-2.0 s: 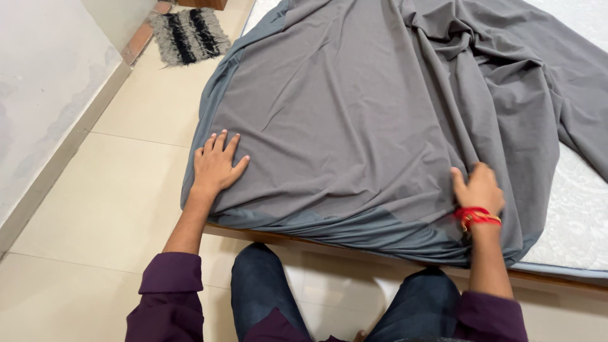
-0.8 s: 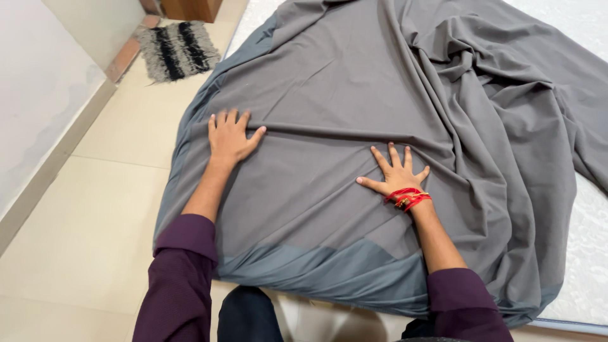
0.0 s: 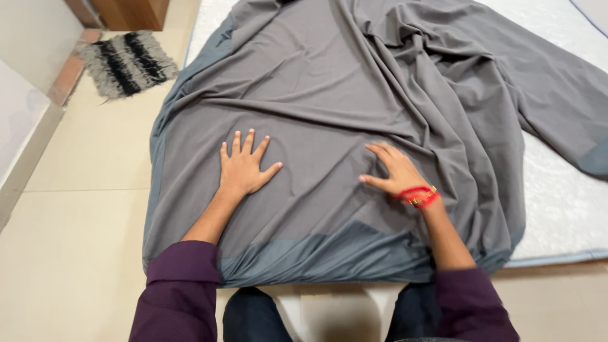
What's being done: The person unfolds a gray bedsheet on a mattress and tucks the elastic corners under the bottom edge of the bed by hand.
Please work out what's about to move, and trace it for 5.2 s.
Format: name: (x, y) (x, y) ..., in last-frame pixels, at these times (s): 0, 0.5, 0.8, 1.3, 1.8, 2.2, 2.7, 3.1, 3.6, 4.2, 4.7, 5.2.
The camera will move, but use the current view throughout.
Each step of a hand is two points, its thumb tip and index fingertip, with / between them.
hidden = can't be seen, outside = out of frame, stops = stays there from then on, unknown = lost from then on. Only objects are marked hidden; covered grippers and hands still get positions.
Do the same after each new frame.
gray fitted bedsheet: (353, 131) (358, 135) (368, 145) (379, 160) (377, 151) (374, 153) (378, 151) (380, 146) (387, 137) (382, 141) (344, 158) (304, 161)
left hand: (280, 167)/(267, 137) (277, 166)/(264, 136) (280, 166)/(266, 145) (293, 295)/(297, 284) (286, 309)/(287, 305) (336, 302)/(342, 293) (301, 225)/(287, 193) (304, 215)/(290, 182) (297, 211)/(282, 178) (292, 214)/(276, 182) (253, 204)/(243, 193) (139, 261)/(121, 239)
right hand: (365, 181)/(370, 144) (450, 240)/(474, 211) (474, 252)/(499, 229) (412, 279)/(403, 272) (461, 288)/(451, 281) (485, 275)/(490, 263) (524, 228)/(530, 237) (510, 191)/(523, 170) (557, 160)/(563, 157) (424, 260)/(426, 240) (357, 299)/(348, 291) (287, 299)/(290, 281)

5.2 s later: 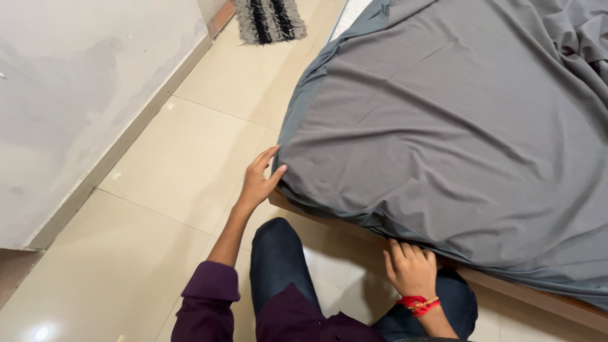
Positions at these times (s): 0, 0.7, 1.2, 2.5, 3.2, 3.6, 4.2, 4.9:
gray fitted bedsheet: (465, 133) (450, 133) (437, 128) (416, 121) (434, 130) (428, 129) (428, 122) (421, 113)
left hand: (283, 169)/(275, 146) (295, 129)/(296, 109) (265, 177)/(266, 166) (238, 178)/(253, 175) (266, 187)/(268, 179) (267, 193)/(267, 182) (269, 190)/(268, 177) (264, 191)/(265, 182)
right hand: (386, 252)/(394, 239) (360, 172)/(371, 147) (300, 190)/(297, 155) (272, 168)/(269, 153) (325, 220)/(318, 210) (308, 228)/(303, 214) (276, 183)/(275, 167) (269, 181)/(273, 167)

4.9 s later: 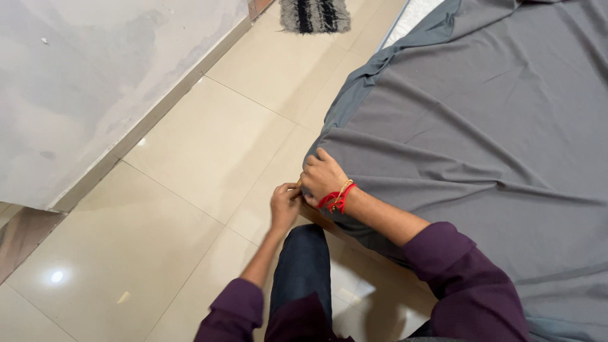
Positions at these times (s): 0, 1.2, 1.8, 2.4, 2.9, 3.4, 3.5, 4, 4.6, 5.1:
gray fitted bedsheet: (494, 152) (538, 199) (533, 196) (551, 200) (552, 200) (584, 207) (582, 208) (577, 197) (566, 192) (570, 187)
left hand: (298, 198)/(301, 188) (334, 217)/(329, 196) (363, 255)/(364, 244) (360, 252)/(368, 245) (374, 260)/(379, 255) (371, 173)/(369, 158) (373, 172)/(372, 149) (379, 213)/(367, 168) (396, 135)/(399, 110) (432, 93)/(426, 75)
right hand: (310, 195)/(317, 181) (391, 264)/(386, 255) (400, 283)/(399, 264) (386, 277)/(400, 266) (385, 279)/(400, 273) (499, 262)/(523, 261) (498, 261)/(514, 264) (517, 258)/(542, 245) (493, 211)/(517, 189) (483, 211)/(513, 183)

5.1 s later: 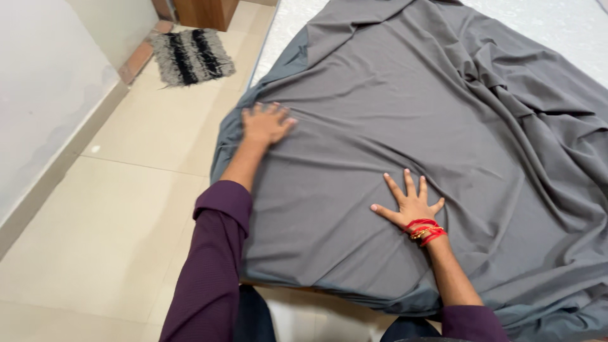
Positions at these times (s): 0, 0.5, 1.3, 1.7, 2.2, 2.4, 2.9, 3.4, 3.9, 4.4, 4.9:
gray fitted bedsheet: (423, 166) (422, 172) (389, 184) (401, 187) (403, 187) (399, 185) (402, 184) (404, 186) (395, 187) (390, 189) (378, 174)
left hand: (295, 120)/(287, 105) (286, 172)/(276, 141) (208, 238)/(208, 216) (210, 236)/(206, 215) (211, 273)/(197, 253) (219, 272)/(202, 246) (221, 275)/(206, 244) (224, 283)/(191, 231) (215, 286)/(203, 249) (200, 239)/(221, 236) (202, 224)/(208, 225)
right hand: (371, 210)/(386, 175) (373, 212)/(384, 175) (431, 292)/(453, 273) (478, 292)/(491, 281) (332, 320)/(319, 306) (333, 305)/(320, 293) (352, 309)/(344, 298) (339, 334)/(347, 305) outside/(346, 304) (313, 274)/(326, 228) (309, 259)/(322, 210)

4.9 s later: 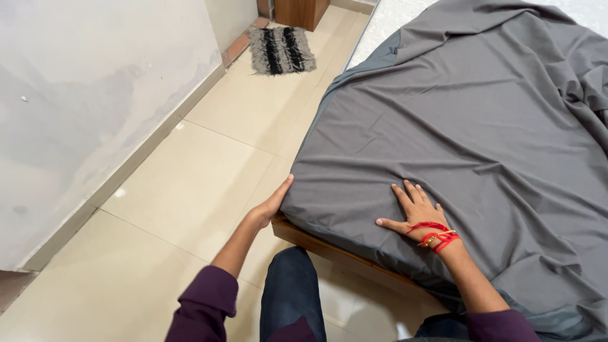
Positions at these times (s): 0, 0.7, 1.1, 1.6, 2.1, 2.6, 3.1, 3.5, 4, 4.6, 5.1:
gray fitted bedsheet: (461, 161) (474, 163) (473, 155) (460, 148) (475, 161) (492, 176) (495, 175) (499, 184) (506, 184) (497, 182) (478, 176)
left hand: (291, 178)/(288, 185) (316, 160)/(309, 144) (343, 164)/(330, 136) (343, 165)/(332, 135) (344, 160)/(335, 134) (345, 198)/(341, 166) (345, 206)/(341, 169) (346, 202)/(344, 167) (348, 189)/(344, 158) (329, 172)/(328, 156) (316, 177)/(320, 164)
right hand: (381, 225)/(397, 187) (392, 179)/(414, 157) (384, 149)/(398, 133) (349, 121)/(360, 104) (420, 234)/(437, 201) (499, 272)/(526, 249) (556, 287)/(585, 270) (584, 292)/(586, 304) (553, 274)/(579, 265) (493, 247)/(515, 224) (488, 240)/(519, 220)

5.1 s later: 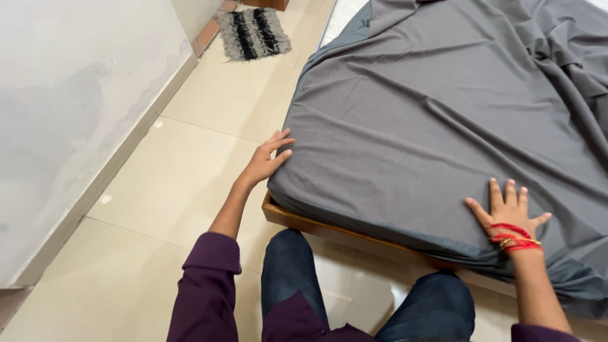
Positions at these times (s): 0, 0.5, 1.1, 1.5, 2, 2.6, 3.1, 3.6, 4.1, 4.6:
gray fitted bedsheet: (451, 138) (455, 134) (480, 138) (472, 141) (480, 140) (479, 134) (481, 138) (492, 143) (510, 145) (519, 145)
left hand: (293, 157)/(297, 143) (312, 156)/(307, 131) (338, 122)/(335, 100) (337, 121)/(334, 100) (335, 119)/(332, 98) (337, 121)/(334, 85) (354, 135)/(348, 110) (441, 210)/(444, 181) (440, 205)/(441, 177) (472, 212)/(466, 180)
right hand: (466, 199)/(493, 177) (414, 185)/(425, 158) (424, 183)/(438, 157) (423, 181)/(435, 155) (421, 179)/(435, 153) (419, 179)/(459, 145) (427, 179)/(450, 151) (496, 220)/(528, 201) (585, 286)/(603, 270) outside

